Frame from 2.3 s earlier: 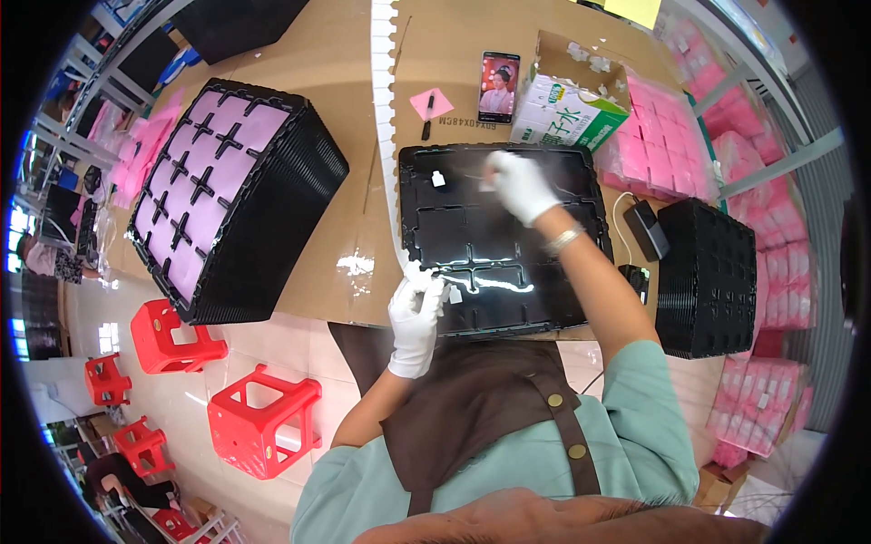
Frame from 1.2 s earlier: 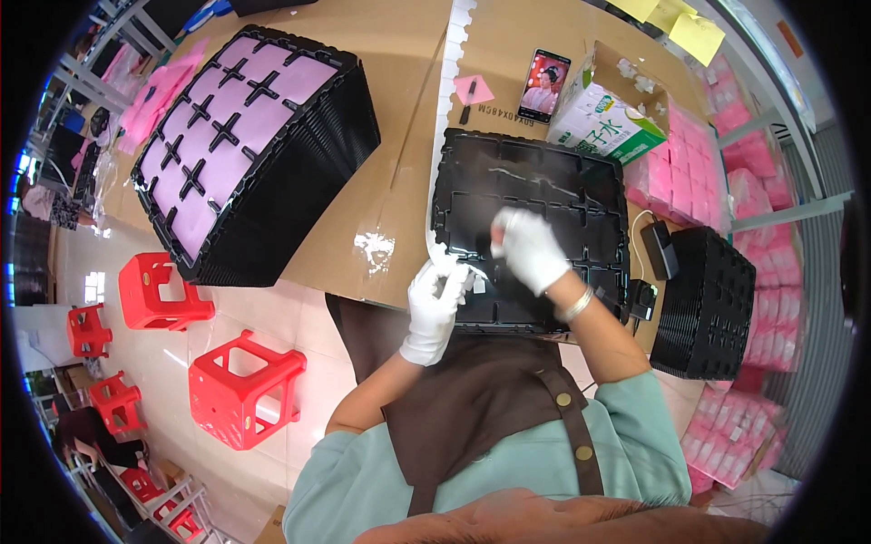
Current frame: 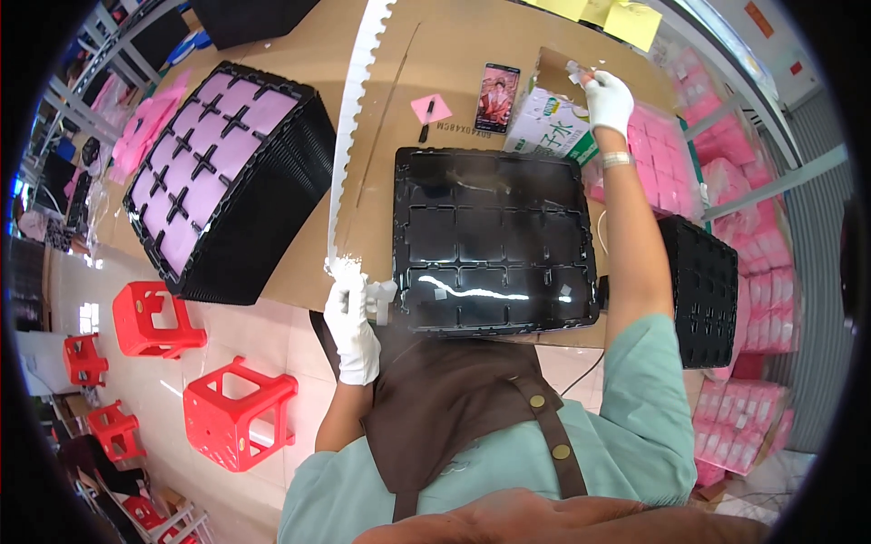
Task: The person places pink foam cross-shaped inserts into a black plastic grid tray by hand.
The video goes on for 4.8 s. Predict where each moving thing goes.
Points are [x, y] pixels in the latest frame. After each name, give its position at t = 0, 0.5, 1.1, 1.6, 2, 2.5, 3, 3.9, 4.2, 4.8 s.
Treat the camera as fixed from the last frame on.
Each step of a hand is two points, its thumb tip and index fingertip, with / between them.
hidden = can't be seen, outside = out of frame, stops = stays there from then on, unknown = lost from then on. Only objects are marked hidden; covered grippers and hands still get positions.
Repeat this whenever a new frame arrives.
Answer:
long white strip of adhesive tabs: [346, 129] [376, 106] [457, 124] stops
pink foam sheet with cross cutouts: [656, 160] [656, 160] [652, 150] [647, 157] [547, 203] [496, 211] [490, 213] [511, 237] stops
left hand: [357, 283]/[360, 276] [342, 272]/[325, 258] [505, 241]/[501, 229] [589, 184]/[607, 208] [475, 185]/[478, 188] [416, 226]/[405, 207] [422, 269]/[385, 228] [423, 296]/[388, 255] [409, 294]/[378, 262] [478, 212]/[465, 175]
right hand: [585, 79]/[584, 81] [613, 178]/[617, 174] [612, 175]/[617, 171] [633, 216]/[635, 214] [607, 195]/[596, 190] [541, 210]/[559, 194] [543, 204]/[558, 206] [568, 283]/[580, 260] [582, 278]/[592, 261] [542, 169]/[542, 163]

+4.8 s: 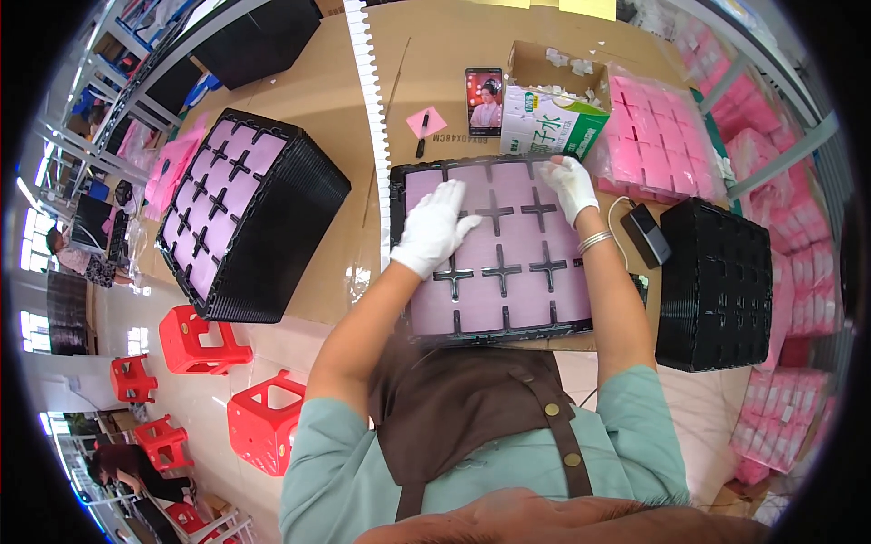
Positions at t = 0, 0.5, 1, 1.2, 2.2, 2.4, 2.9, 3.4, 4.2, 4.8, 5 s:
long white strip of adhesive tabs: [380, 158] [380, 158] [380, 158] [380, 158] [380, 158] [380, 158] [380, 158] [380, 158] [380, 158] [380, 158] [360, 148]
black plastic grid tray: [498, 246] [498, 246] [498, 246] [498, 246] [498, 246] [498, 246] [496, 242] [350, 195] [234, 194] [223, 200] [223, 200]
pink foam sheet with cross cutouts: [499, 243] [499, 243] [498, 243] [499, 243] [495, 243] [497, 243] [498, 241] [347, 193] [233, 193] [220, 199] [220, 199]
left hand: [477, 219]/[460, 184] [447, 214]/[429, 184] [434, 280]/[432, 254] [440, 288]/[430, 260] [441, 301]/[419, 269] [448, 301]/[422, 270] [421, 310]/[395, 283] [261, 323]/[242, 299] [200, 285]/[188, 280] [342, 246]/[328, 232] [391, 205]/[381, 201]
right hand: [546, 167]/[547, 160] [554, 170]/[554, 167] [572, 258]/[564, 251] [570, 279]/[572, 259] [576, 290]/[576, 262] [576, 292]/[574, 263] [604, 270]/[612, 259] [577, 266]/[580, 233] [514, 296]/[523, 290] [516, 294]/[514, 293] [484, 308]/[472, 308]

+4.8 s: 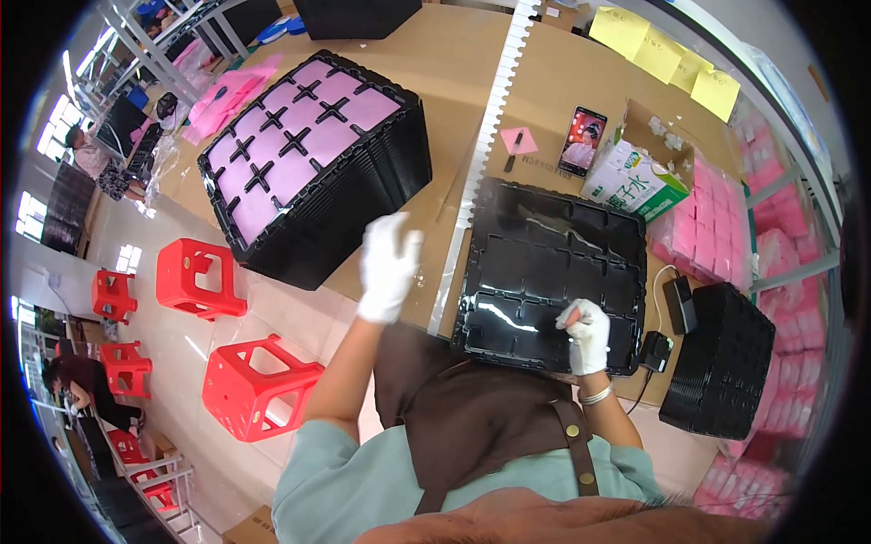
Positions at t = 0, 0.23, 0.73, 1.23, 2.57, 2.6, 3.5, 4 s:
long white strip of adhesive tabs: [482, 147] [479, 147] [473, 140] [425, 139] [447, 157] [447, 156] [498, 136] [512, 135]
small white adhesive tab: hidden hidden [476, 265] [510, 211] stops
small white adhesive tab: hidden hidden hidden hidden [474, 257] [474, 257] [619, 241] [626, 239]
left hand: [416, 235]/[404, 217] [462, 209]/[451, 202] [467, 248]/[471, 251] [445, 222]/[449, 226] [448, 228]/[456, 232] [452, 231]/[460, 234] [477, 221]/[484, 224] [502, 238]/[505, 239]
right hand: [567, 328]/[568, 326] [534, 333]/[526, 331] [480, 271]/[484, 268] [513, 214]/[516, 213] [490, 300]/[503, 286] [490, 292]/[504, 278] [621, 240]/[624, 237] [523, 259]/[530, 251]

